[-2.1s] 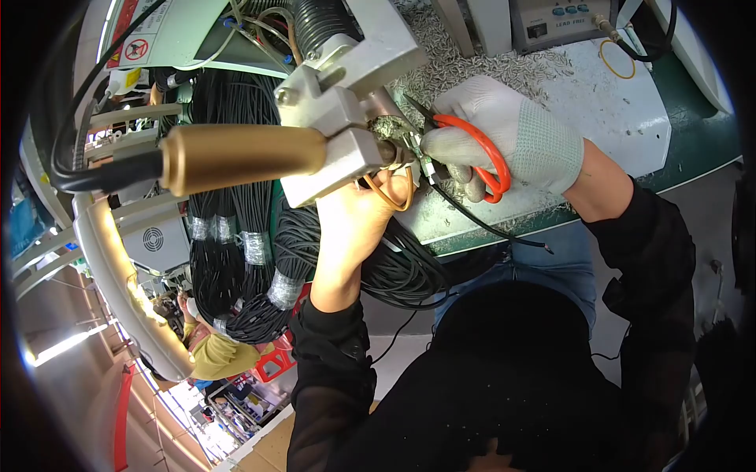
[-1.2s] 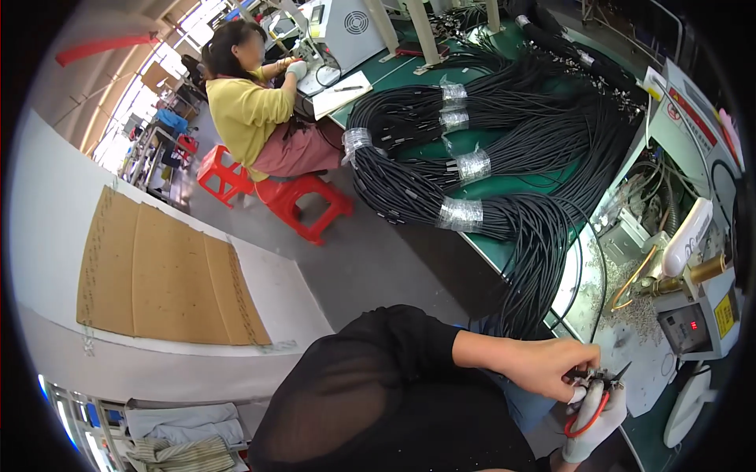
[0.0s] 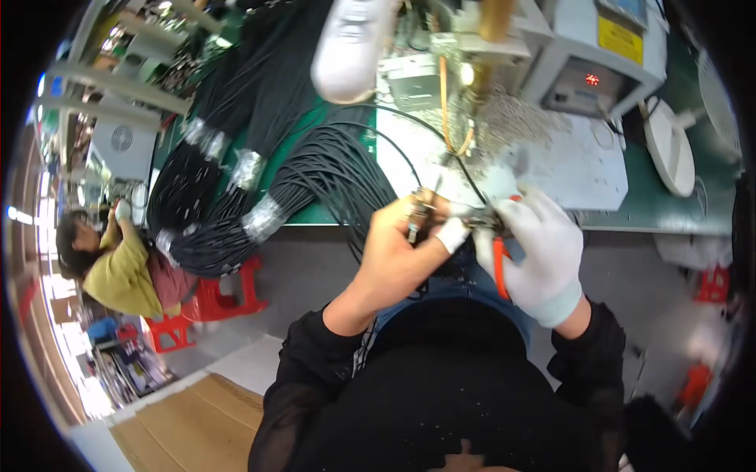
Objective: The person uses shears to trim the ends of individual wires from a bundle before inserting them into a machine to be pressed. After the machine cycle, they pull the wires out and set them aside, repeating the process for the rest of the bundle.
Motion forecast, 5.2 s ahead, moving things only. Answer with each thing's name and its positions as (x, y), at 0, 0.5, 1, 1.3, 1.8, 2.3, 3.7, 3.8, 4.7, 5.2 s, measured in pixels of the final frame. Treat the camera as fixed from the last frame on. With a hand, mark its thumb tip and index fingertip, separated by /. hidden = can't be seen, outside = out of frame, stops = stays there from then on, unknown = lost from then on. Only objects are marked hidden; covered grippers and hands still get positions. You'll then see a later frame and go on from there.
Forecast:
red-handled shears: (499, 248) (506, 269) (508, 269) (510, 270) (495, 263) (506, 142) (525, 154) (554, 198) (544, 244) (543, 274)
bunch of black cables with metal connectors: (423, 216) (425, 211) (446, 222) (439, 217) (450, 248) (428, 129) (415, 125) (374, 143) (461, 249) (465, 283)
left hand: (468, 237)/(468, 222) (462, 221)/(446, 208) (484, 231)/(470, 215) (481, 228)/(470, 217) (475, 260)/(471, 252) (448, 137)/(446, 134) (453, 133)/(447, 153) (404, 141)/(414, 145) (486, 246)/(498, 223) (467, 272)/(506, 261)
right hand: (498, 226)/(504, 204) (488, 261)/(492, 243) (500, 243)/(502, 228) (491, 261)/(490, 245) (494, 242)/(499, 232) (485, 131)/(492, 159) (505, 160)/(509, 155) (537, 195)/(526, 188) (532, 232)/(520, 258) (532, 245)/(515, 282)

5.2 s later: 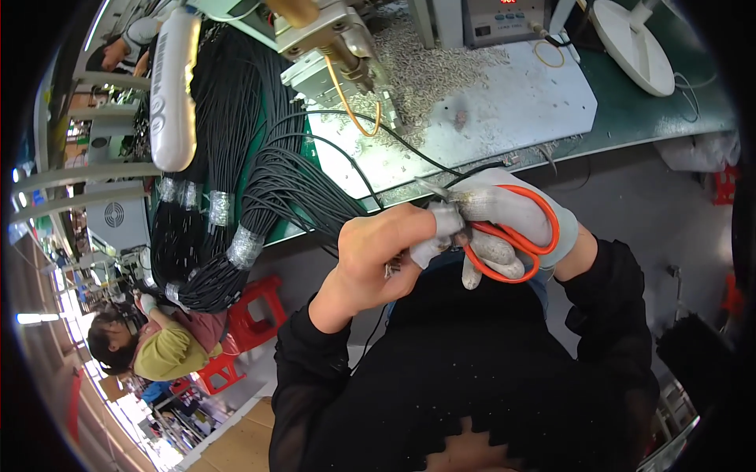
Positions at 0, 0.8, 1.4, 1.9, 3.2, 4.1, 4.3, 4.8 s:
red-handled shears: (490, 224) (462, 200) (448, 217) (475, 153) (422, 98) (546, 129) (433, 208) (471, 191)
bunch of black cables with metal connectors: (408, 257) (370, 212) (377, 199) (326, 145) (348, 135) (337, 174) (397, 217) (395, 223)
left hand: (419, 243)/(444, 222) (412, 195)/(396, 189) (416, 187)/(395, 183) (354, 144)/(352, 145) (376, 134)/(365, 122) (359, 162)/(365, 155) (430, 210)/(432, 186) (426, 222)/(410, 184)
right hand: (465, 198)/(463, 241) (459, 193)/(456, 172) (444, 188)/(442, 173) (452, 153)/(459, 171) (395, 120)/(387, 105) (534, 118)/(542, 106) (436, 194)/(436, 176) (449, 183)/(460, 184)

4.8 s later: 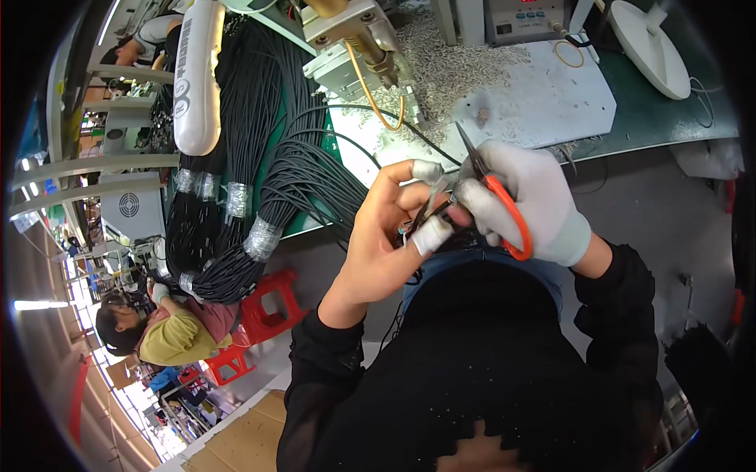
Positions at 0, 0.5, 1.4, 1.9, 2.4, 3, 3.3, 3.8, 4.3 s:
red-handled shears: (496, 191) (503, 221) (477, 230) (468, 219) (489, 139) (449, 89) (445, 92) (444, 93) (469, 188)
bunch of black cables with metal connectors: (419, 221) (427, 240) (398, 206) (408, 196) (354, 131) (375, 106) (382, 120) (369, 112) (429, 206)
left hand: (450, 221)/(436, 182) (425, 233)/(435, 218) (434, 203)/(414, 189) (442, 192)/(424, 181) (380, 122)/(379, 123) (401, 104)/(390, 106) (402, 120)/(386, 113) (393, 110)/(391, 116) (444, 206)/(445, 189)
right hand: (475, 182)/(485, 184) (481, 201)/(483, 232) (478, 222)/(474, 202) (464, 200)/(467, 182) (463, 136)/(473, 153) (419, 104)/(434, 122) (421, 109)/(436, 117) (422, 97)/(438, 113) (465, 180)/(472, 165)

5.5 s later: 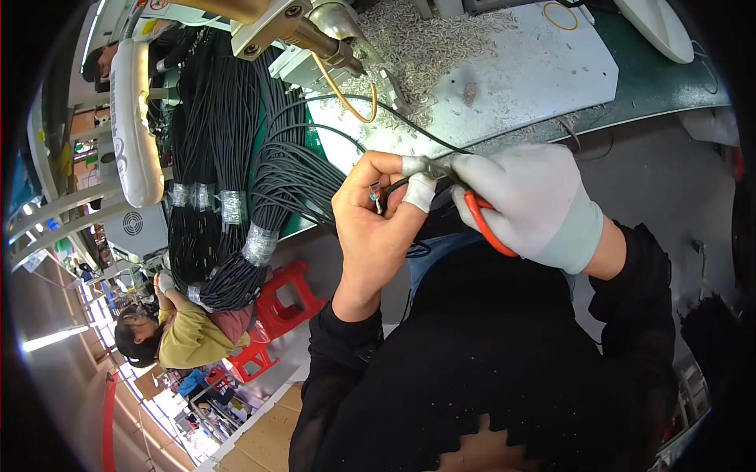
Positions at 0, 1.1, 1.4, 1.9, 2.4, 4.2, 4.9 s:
red-handled shears: (472, 201) (467, 201) (491, 137) (430, 70) (426, 74) (428, 73) (515, 189)
bunch of black cables with metal connectors: (387, 191) (393, 179) (329, 145) (358, 97) (355, 101) (353, 107) (399, 168)
left hand: (424, 179)/(413, 172) (429, 171)/(415, 162) (359, 135)/(353, 134) (372, 90)/(369, 95) (372, 98)/(369, 89) (381, 104)/(373, 100) (422, 174)/(421, 160)
right hand: (480, 196)/(477, 174) (457, 188)/(463, 176) (467, 135)/(477, 138) (399, 82)/(415, 100) (397, 87)/(412, 104) (406, 95)/(424, 107) (499, 200)/(502, 219)

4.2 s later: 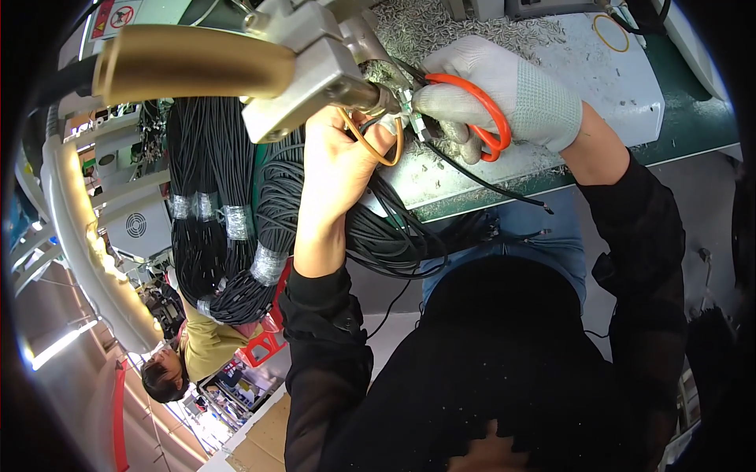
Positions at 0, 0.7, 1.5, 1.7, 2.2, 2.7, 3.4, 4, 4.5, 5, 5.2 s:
red-handled shears: (456, 86) (550, 253) (537, 292) (546, 330) (539, 305) (559, 258) (536, 284) (535, 302) (561, 268) (530, 301) (519, 284)
bunch of black cables with metal connectors: (366, 125) (421, 205) (405, 257) (409, 262) (412, 262) (461, 260) (405, 228) (509, 271) (532, 274) (509, 297) (475, 256)
left hand: (400, 124)/(389, 115) (448, 217)/(446, 196) (431, 270)/(443, 257) (438, 269)/(441, 245) (445, 275)/(452, 252) (482, 275)/(477, 248) (430, 222)/(445, 212) (513, 280)/(521, 242) (520, 288)/(532, 262) (504, 305)/(520, 304) (481, 276)/(489, 259)
right hand: (430, 114)/(449, 125) (531, 266)/(530, 276) (510, 325)/(514, 322) (521, 346)/(511, 331) (520, 331)/(528, 332) (538, 261)/(536, 258) (509, 290)/(513, 287) (528, 282)/(530, 267) (550, 258)/(540, 268) (521, 293)/(516, 304) (498, 275)/(504, 267)

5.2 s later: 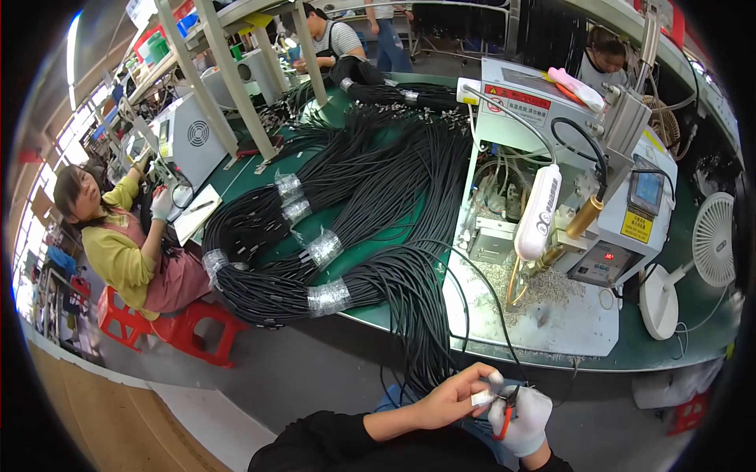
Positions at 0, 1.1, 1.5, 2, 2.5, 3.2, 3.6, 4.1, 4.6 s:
red-handled shears: (509, 411) (498, 395) (507, 398) (488, 408) (489, 406) (507, 395) (519, 404) (512, 395) (542, 397)
bunch of black cables with metal connectors: (488, 387) (464, 379) (484, 380) (461, 382) (449, 384) (475, 363) (486, 365) (481, 356) (454, 341)
left hand: (485, 401)/(496, 392) (474, 384)/(467, 379) (493, 387)/(494, 377) (477, 387)/(476, 379) (466, 389)/(470, 374) (490, 367)/(486, 357) (506, 369)/(502, 359) (501, 363)/(496, 355) (462, 346)/(462, 341)
right hand: (496, 404)/(505, 398) (487, 399)/(500, 380) (498, 403)/(512, 380) (484, 397)/(491, 382) (468, 401)/(471, 394) (505, 386)/(514, 370) (505, 395)/(507, 389) (495, 391)/(492, 390) (537, 381)/(523, 386)

